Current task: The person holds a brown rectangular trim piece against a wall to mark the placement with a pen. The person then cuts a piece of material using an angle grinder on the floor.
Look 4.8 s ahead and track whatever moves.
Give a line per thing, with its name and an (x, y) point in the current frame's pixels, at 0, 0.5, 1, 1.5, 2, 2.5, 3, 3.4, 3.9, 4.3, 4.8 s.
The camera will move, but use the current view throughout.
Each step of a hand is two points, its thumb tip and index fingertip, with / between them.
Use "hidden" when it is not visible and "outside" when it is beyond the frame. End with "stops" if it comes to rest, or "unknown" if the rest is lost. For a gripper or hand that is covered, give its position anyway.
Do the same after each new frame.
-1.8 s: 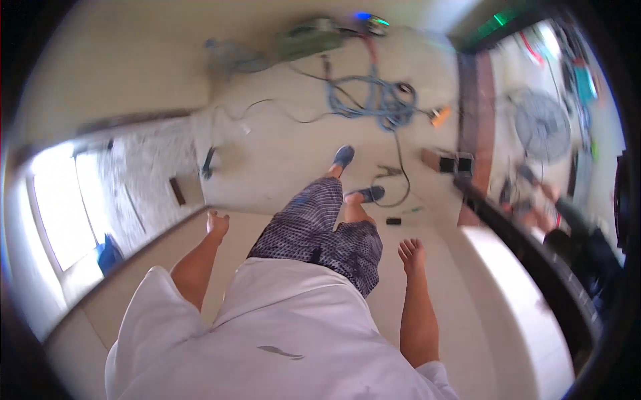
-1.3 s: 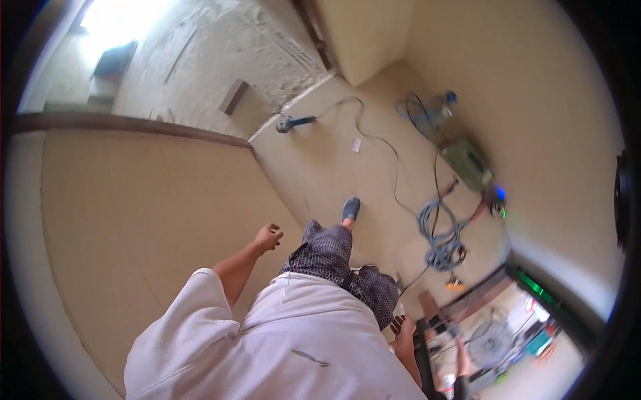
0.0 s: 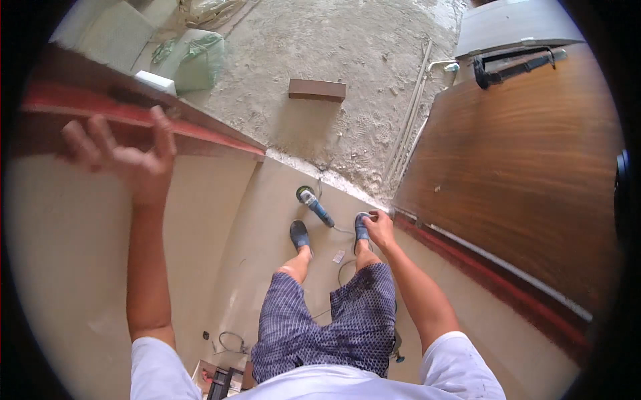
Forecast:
brown rectangular metal tube: (317, 90) (317, 90) (314, 85) (307, 132) (281, 182) (286, 186) (279, 172) stops
blue angle grinder: (316, 206) (316, 206) (316, 206) (316, 206) (316, 206) (313, 197) (327, 183) (341, 187) (351, 184) (341, 177) (336, 174)
right hand: (365, 216)/(372, 212) (327, 122)/(334, 106) (323, 89)/(322, 73) (320, 130)/(307, 118) (285, 182)/(272, 174) (314, 209)/(322, 197) (322, 182)/(330, 178) (335, 187)/(337, 183) (344, 185)/(350, 180) (342, 173)/(339, 175) (335, 165)/(334, 172)

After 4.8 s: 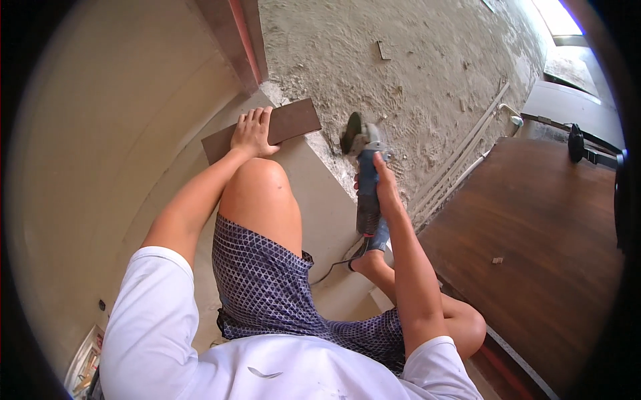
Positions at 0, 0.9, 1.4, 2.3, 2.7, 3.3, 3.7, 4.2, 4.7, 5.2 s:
blue angle grinder: (368, 175) (348, 176) (348, 175) (349, 175) (350, 179) (348, 178) (346, 174) (347, 174) (349, 175) (379, 176)
left hand: (275, 145)/(270, 107) (276, 146)/(270, 109) (275, 146)/(268, 109) (280, 145)/(268, 108) (273, 148)/(267, 109) (276, 147)/(266, 109) (276, 146)/(265, 110) (279, 147)/(265, 111) (275, 145)/(268, 109) (274, 126)/(269, 107)
right hand: (374, 157)/(361, 170) (336, 178)/(342, 174) (337, 177)/(341, 173) (337, 174)/(341, 173) (339, 179)/(344, 178) (336, 178)/(341, 178) (334, 173)/(337, 172) (334, 172)/(338, 172) (337, 176)/(341, 173) (374, 167)/(370, 174)

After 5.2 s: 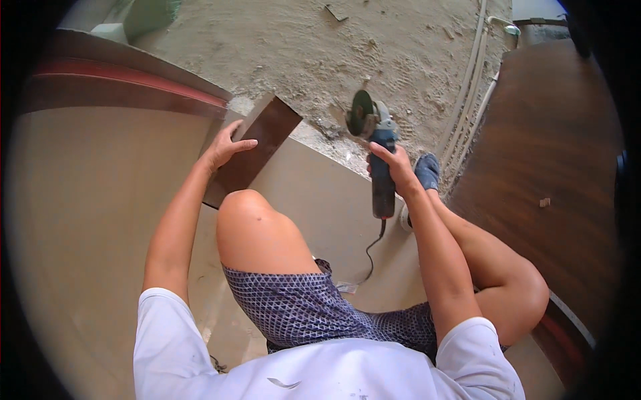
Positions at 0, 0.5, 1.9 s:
blue angle grinder: (380, 152) (386, 149) (344, 150)
left hand: (256, 143)/(246, 125) (240, 120)/(259, 125) (264, 151)/(239, 121)
right hand: (372, 143)/(372, 151) (399, 131)/(379, 145) (333, 154)/(339, 151)

